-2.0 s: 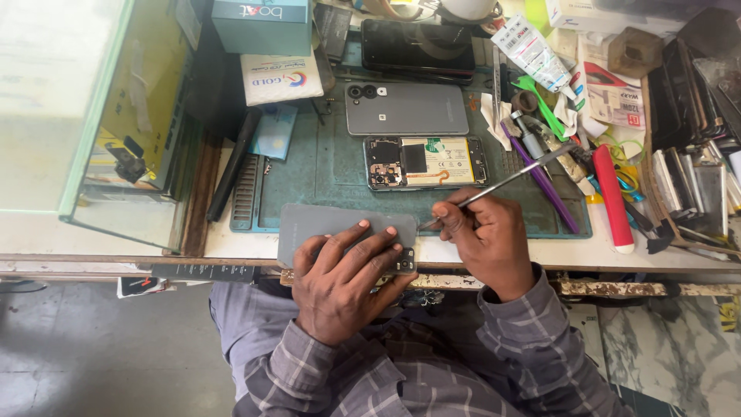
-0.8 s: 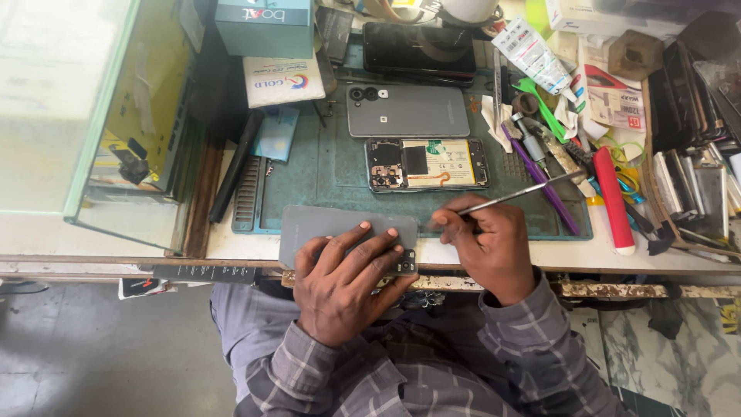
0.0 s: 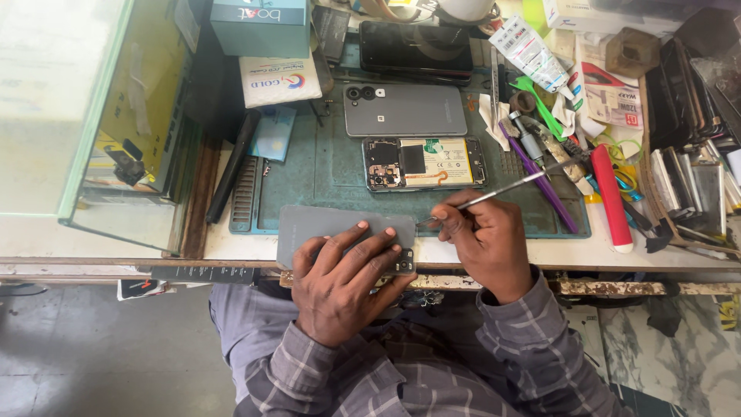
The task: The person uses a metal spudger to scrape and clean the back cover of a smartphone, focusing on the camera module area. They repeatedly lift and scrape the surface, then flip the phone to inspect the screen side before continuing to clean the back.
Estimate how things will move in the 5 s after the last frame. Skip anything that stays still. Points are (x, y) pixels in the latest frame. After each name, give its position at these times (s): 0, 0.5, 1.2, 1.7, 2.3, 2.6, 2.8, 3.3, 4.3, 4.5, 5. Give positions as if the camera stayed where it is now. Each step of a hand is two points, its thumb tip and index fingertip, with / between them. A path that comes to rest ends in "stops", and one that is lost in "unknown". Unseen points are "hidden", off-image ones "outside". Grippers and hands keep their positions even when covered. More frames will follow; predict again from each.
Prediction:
metal spudger: (505, 190) (497, 188) (500, 214) (493, 216) (493, 213) (493, 214) (490, 213) (489, 212) (485, 213) (490, 214) (482, 217)
right hand: (437, 209)/(438, 214) (431, 214)/(435, 221) (435, 218)/(433, 211) (427, 218)/(426, 210) (424, 216)/(425, 210) (424, 215)/(425, 211) (426, 217)/(427, 212) (424, 219)/(424, 213) stops

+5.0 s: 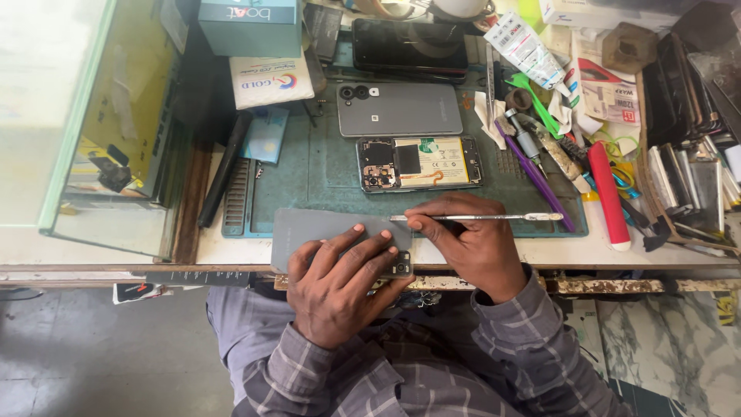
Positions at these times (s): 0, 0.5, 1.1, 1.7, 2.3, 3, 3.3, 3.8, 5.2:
metal spudger: (477, 218) (485, 213) (489, 208) (489, 207) (487, 208) (456, 257) (450, 260) (475, 253) (485, 233)
left hand: (405, 274)/(390, 251) (405, 273)/(391, 250) (404, 274)/(389, 250) (405, 274)/(388, 250) (404, 273)/(389, 250) (404, 273)/(387, 250) (404, 274)/(387, 249) (404, 274)/(389, 251) (381, 258)/(371, 259)
right hand: (416, 223)/(417, 215) (417, 217)/(417, 211) (418, 214)/(422, 214) (420, 216)/(423, 213) (419, 214)/(423, 213) (419, 228)/(407, 220) (421, 232)/(410, 227) (439, 211)/(429, 207) (433, 250)/(438, 239)

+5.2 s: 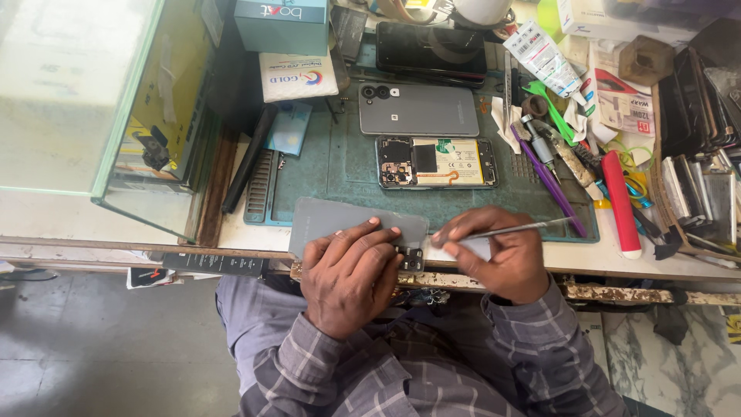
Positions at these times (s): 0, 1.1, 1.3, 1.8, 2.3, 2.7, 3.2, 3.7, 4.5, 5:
metal spudger: (502, 232) (490, 231) (491, 230) (483, 245) (491, 243) (500, 241) (526, 234) (506, 235) (514, 241) (508, 238)
gray phone back cover with square camera module: (359, 234) (359, 226) (353, 224) (360, 213) stops
left hand: (399, 252)/(389, 253) (377, 254)/(374, 202) (369, 252)/(367, 197) (370, 235)/(326, 166) (372, 239)/(335, 178) (374, 239)/(334, 176) (373, 240)/(343, 179) (390, 236)/(340, 176) (399, 237)/(347, 179) (401, 238)/(349, 179)
right hand: (450, 247)/(456, 236) (455, 241)/(456, 233) (454, 239)/(455, 232) (442, 253)/(445, 245) (442, 248)/(452, 243) (446, 245)/(456, 241) (477, 232)/(486, 232) (459, 234)/(471, 232) (459, 241)/(480, 238) (455, 241)/(476, 237)

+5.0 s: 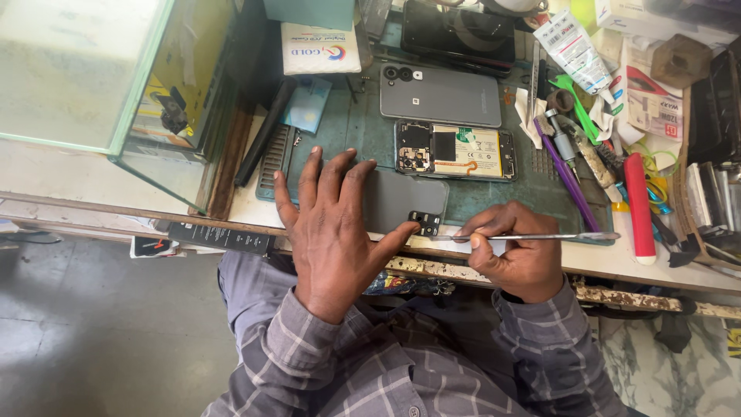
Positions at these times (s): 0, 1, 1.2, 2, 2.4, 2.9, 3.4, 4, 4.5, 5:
metal spudger: (524, 237) (531, 238) (533, 239) (545, 238) (478, 269) (519, 261) (523, 237) (528, 225) (541, 231) (508, 240)
right hand: (470, 236)/(491, 234) (476, 235)/(496, 234) (475, 234)/(495, 233) (486, 248)/(496, 240) (434, 281)/(437, 271) (483, 257)/(483, 249) (487, 225)/(490, 211) (486, 211)/(487, 195) (481, 216)/(484, 201) (457, 229)/(459, 221)

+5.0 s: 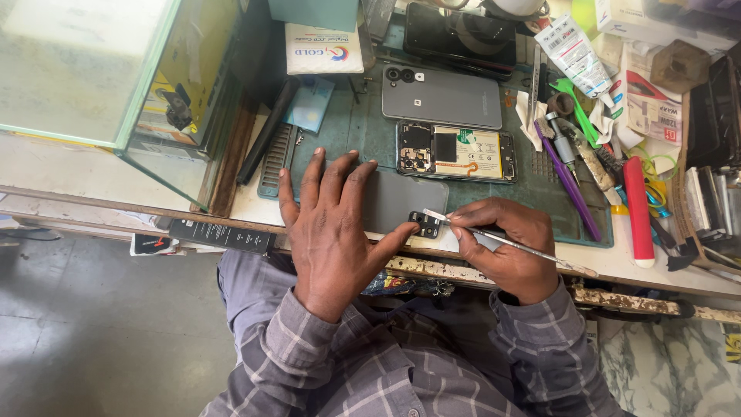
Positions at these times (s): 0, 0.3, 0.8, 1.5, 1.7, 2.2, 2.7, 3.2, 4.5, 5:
metal spudger: (509, 242) (505, 244) (501, 242) (530, 242) (516, 245) (528, 247) (530, 252) (515, 258) (525, 255) (516, 253)
right hand: (458, 230)/(460, 222) (456, 233)/(456, 225) (454, 232)/(454, 223) (470, 230)/(474, 227) (465, 231)/(469, 227) (472, 237)/(476, 234) (471, 249)/(476, 244) (458, 254)/(468, 245) stops

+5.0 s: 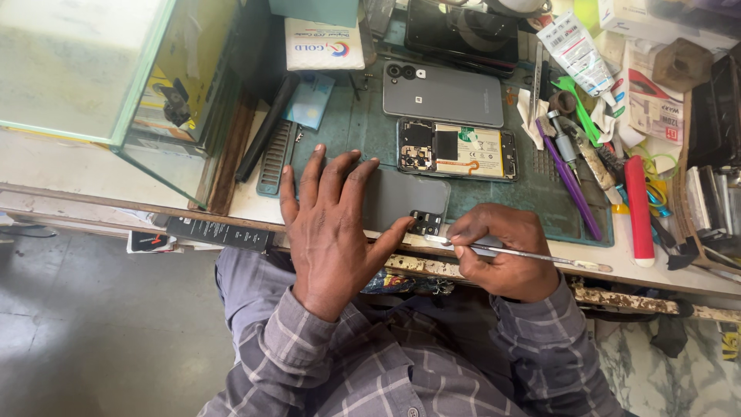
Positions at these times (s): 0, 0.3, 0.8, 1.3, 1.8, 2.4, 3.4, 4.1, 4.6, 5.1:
metal spudger: (518, 253) (517, 254) (526, 255) (526, 256) (528, 254) (538, 248) (538, 241) (559, 215) (543, 221) (509, 224)
left hand: (407, 222)/(369, 160) (406, 222)/(370, 160) (407, 223)/(369, 162) (407, 223)/(369, 162) (408, 223)/(370, 164) (407, 222)/(369, 163) (406, 223)/(368, 164) (437, 251)/(406, 185) (441, 243)/(411, 189) (442, 241)/(414, 185)
right hand: (462, 250)/(468, 243) (459, 251)/(466, 242) (463, 251)/(470, 243) (464, 251)/(470, 242) (466, 250)/(475, 243) (476, 235)/(484, 235) (478, 224)/(486, 223) (487, 205)/(483, 193) (473, 209)/(476, 201) (468, 212)/(470, 206)

